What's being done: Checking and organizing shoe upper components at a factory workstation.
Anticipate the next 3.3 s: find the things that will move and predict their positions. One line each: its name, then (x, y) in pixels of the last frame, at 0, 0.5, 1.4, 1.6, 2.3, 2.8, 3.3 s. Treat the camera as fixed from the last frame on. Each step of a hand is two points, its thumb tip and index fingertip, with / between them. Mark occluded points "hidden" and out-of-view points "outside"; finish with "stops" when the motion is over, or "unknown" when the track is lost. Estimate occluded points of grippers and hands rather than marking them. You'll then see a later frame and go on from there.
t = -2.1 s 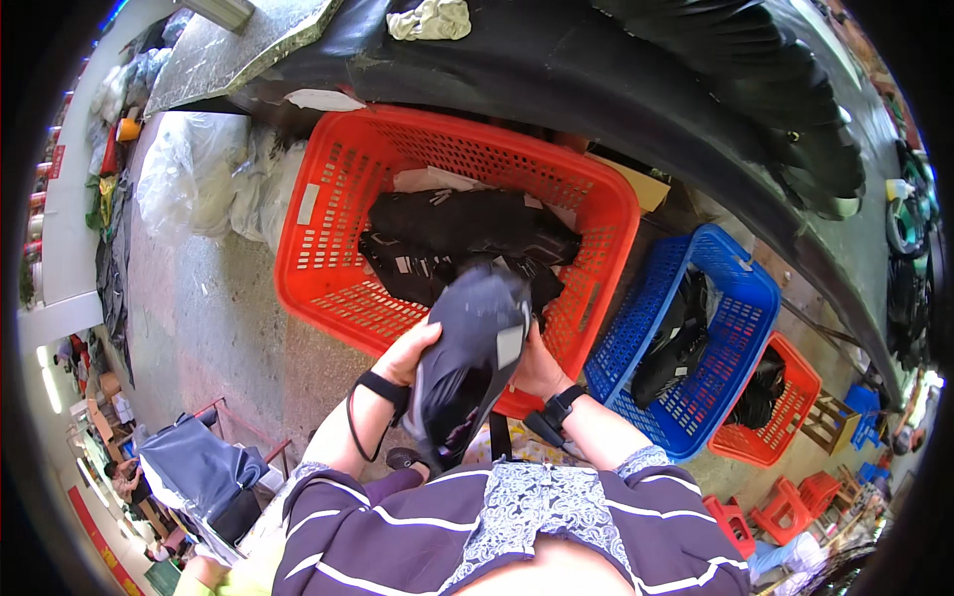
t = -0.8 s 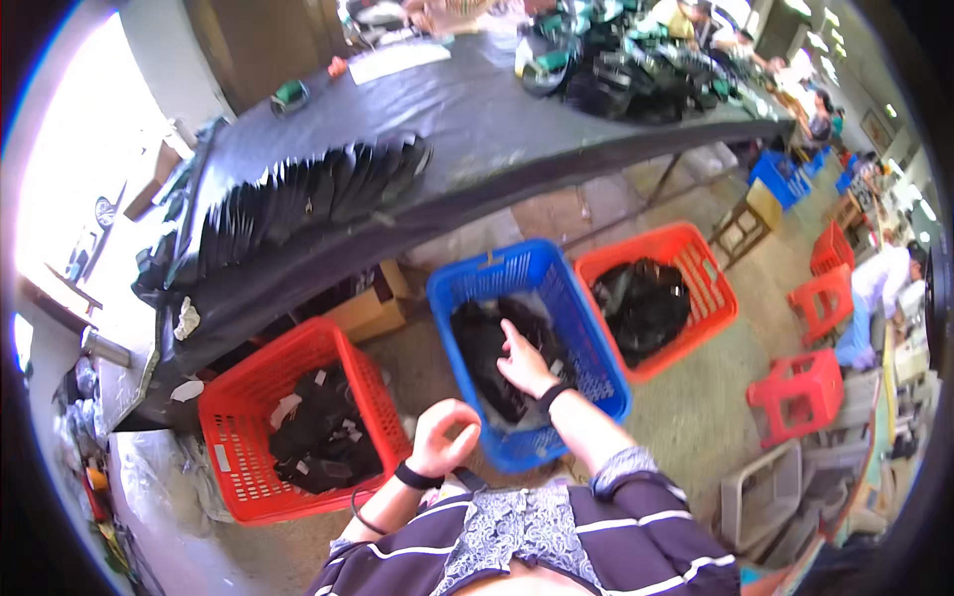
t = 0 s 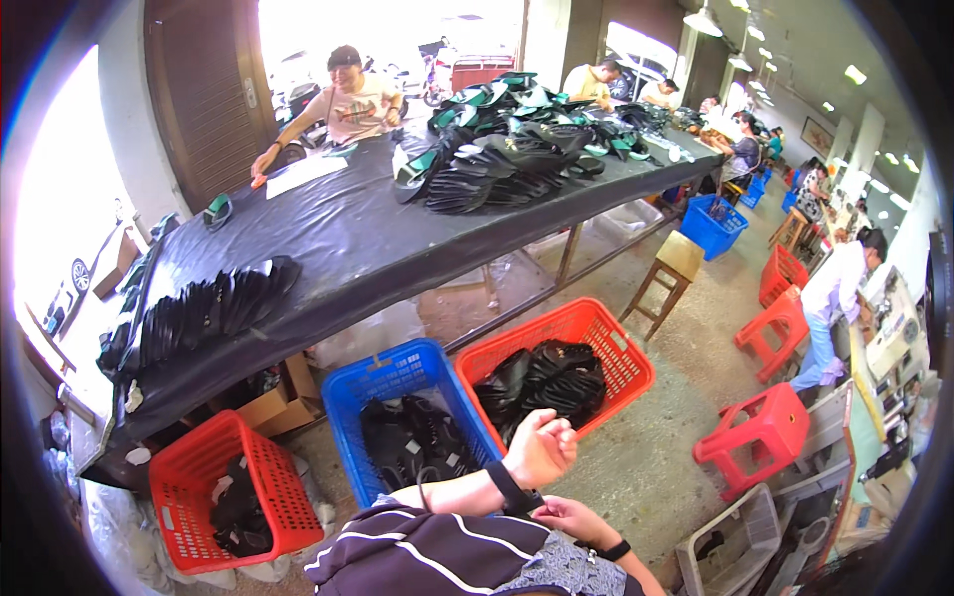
left hand: (553, 409)/(556, 428) (669, 359)/(665, 366) (672, 251)/(682, 255) (673, 258)/(684, 262) (660, 204)/(667, 206) (592, 175)/(596, 173) (550, 162)/(550, 165)
right hand: (536, 521)/(528, 509) (608, 446)/(603, 429) (721, 336)/(712, 326) (715, 321)/(701, 309) (735, 193)/(730, 188) (622, 145)/(617, 128) (574, 151)/(559, 133)

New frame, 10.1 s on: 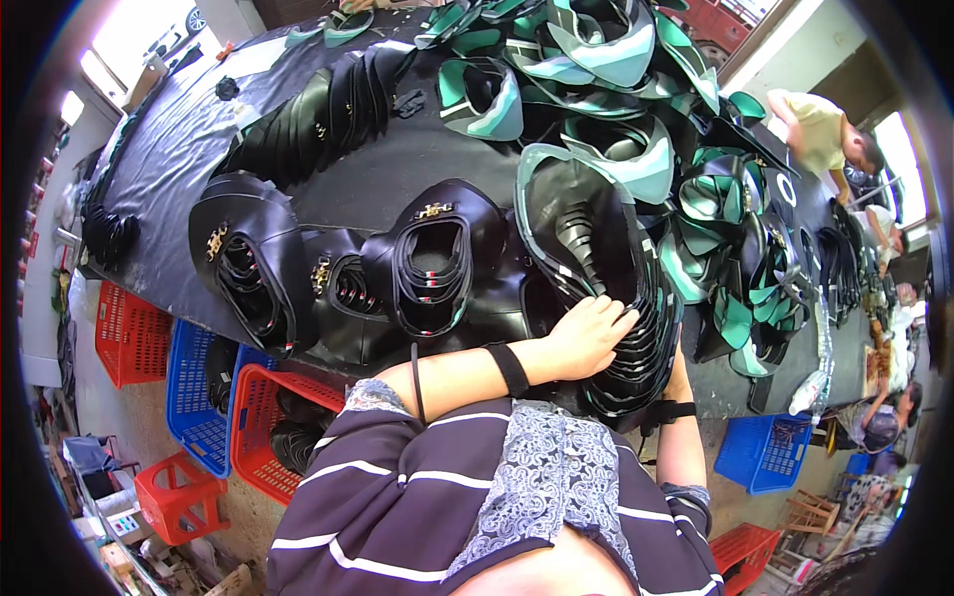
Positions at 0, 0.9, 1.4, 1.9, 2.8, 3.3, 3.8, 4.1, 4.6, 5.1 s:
tall stack of black shoe uppers: (604, 283) (632, 288) stops
short stack of black shoe uppers: (440, 265) (433, 258) (442, 228) (516, 290) (512, 281) (490, 283) (487, 300) (488, 300) (486, 308) (487, 317)
left hand: (610, 354)/(634, 312) (465, 311)/(456, 252) (309, 316)/(322, 293) (372, 342)/(405, 353) (391, 295)/(412, 270) (424, 328)/(424, 274) (425, 339)/(428, 274) (442, 287)/(432, 247) (439, 262)/(440, 245) (453, 281)/(442, 248)
right hand: (678, 321)/(641, 312) (708, 325)/(716, 307) (573, 376)/(564, 313) (562, 375)/(581, 317) (543, 349)/(549, 324) (672, 274)/(674, 250) (476, 253)/(465, 235) (475, 259)/(472, 252) (481, 280)/(483, 275) (495, 304)/(493, 296)

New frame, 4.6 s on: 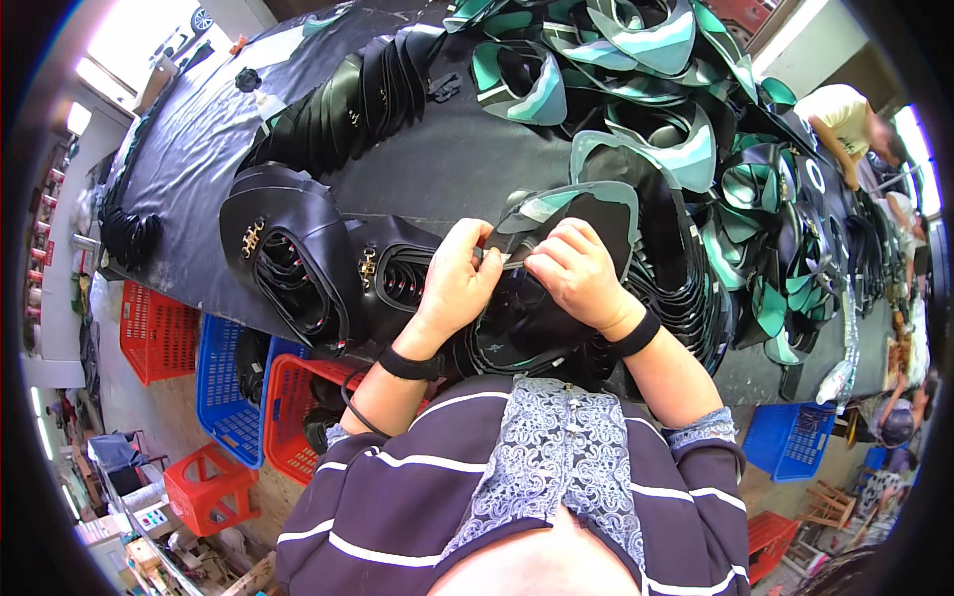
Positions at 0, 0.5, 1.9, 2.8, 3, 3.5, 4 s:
short stack of black shoe uppers: (540, 298) (541, 307) (546, 312) (550, 330) (546, 328) (551, 308) (551, 308)
shoe upper with green backing: (559, 216) (558, 230) (562, 238) (551, 224) (556, 225) (579, 213) (573, 218)
black shoe lining with white label: hidden hidden (615, 284) (663, 288) (656, 291) (665, 278) (651, 267)
left hand: (492, 252)/(492, 234) (507, 271)/(494, 237) (569, 197)/(554, 185) (553, 364)/(555, 337) (553, 369)/(550, 338) (556, 391)/(550, 362) (561, 393)/(583, 371)
right hand: (537, 270)/(540, 266) (550, 294)/(549, 286) (615, 327)/(626, 326) (580, 287)/(568, 251) (564, 315)/(572, 315) (595, 302)/(609, 302) (616, 304)/(630, 305)

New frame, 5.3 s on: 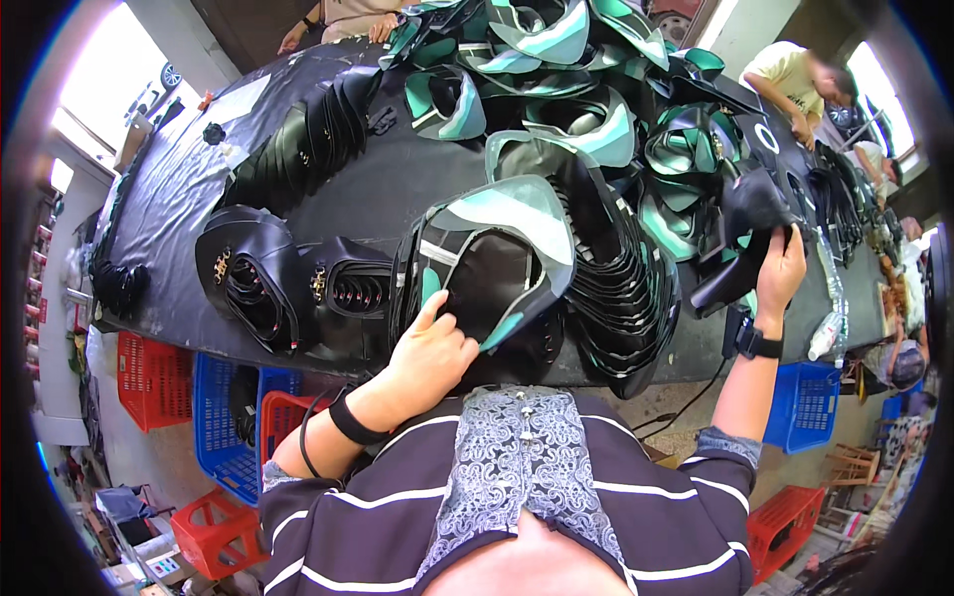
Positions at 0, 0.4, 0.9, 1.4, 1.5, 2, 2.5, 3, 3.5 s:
short stack of black shoe uppers: (474, 305) (474, 305) (474, 305) (474, 305) (474, 305) (474, 305) (464, 282) stops
shoe upper with green backing: (499, 253) (565, 124) (678, 106) stops
black shoe lining with white label: (741, 235) (736, 295) (730, 295) (690, 335) (693, 343) (703, 324) (698, 346) stops
left hand: (457, 367)/(457, 354) (494, 270)/(520, 248) (634, 260)/(627, 287) (634, 257)/(648, 248) (643, 267)/(654, 258) (646, 273)/(643, 240) (410, 309)/(398, 286) (412, 310)/(407, 297) (420, 308)/(412, 302)
right hand: (780, 221)/(783, 210) (781, 296)/(786, 282) (766, 282)/(777, 270) (750, 350)/(749, 362) (749, 354)/(747, 368) (734, 349)/(732, 341) (735, 343)/(733, 333) (439, 290)/(442, 296) (429, 294)/(430, 303)

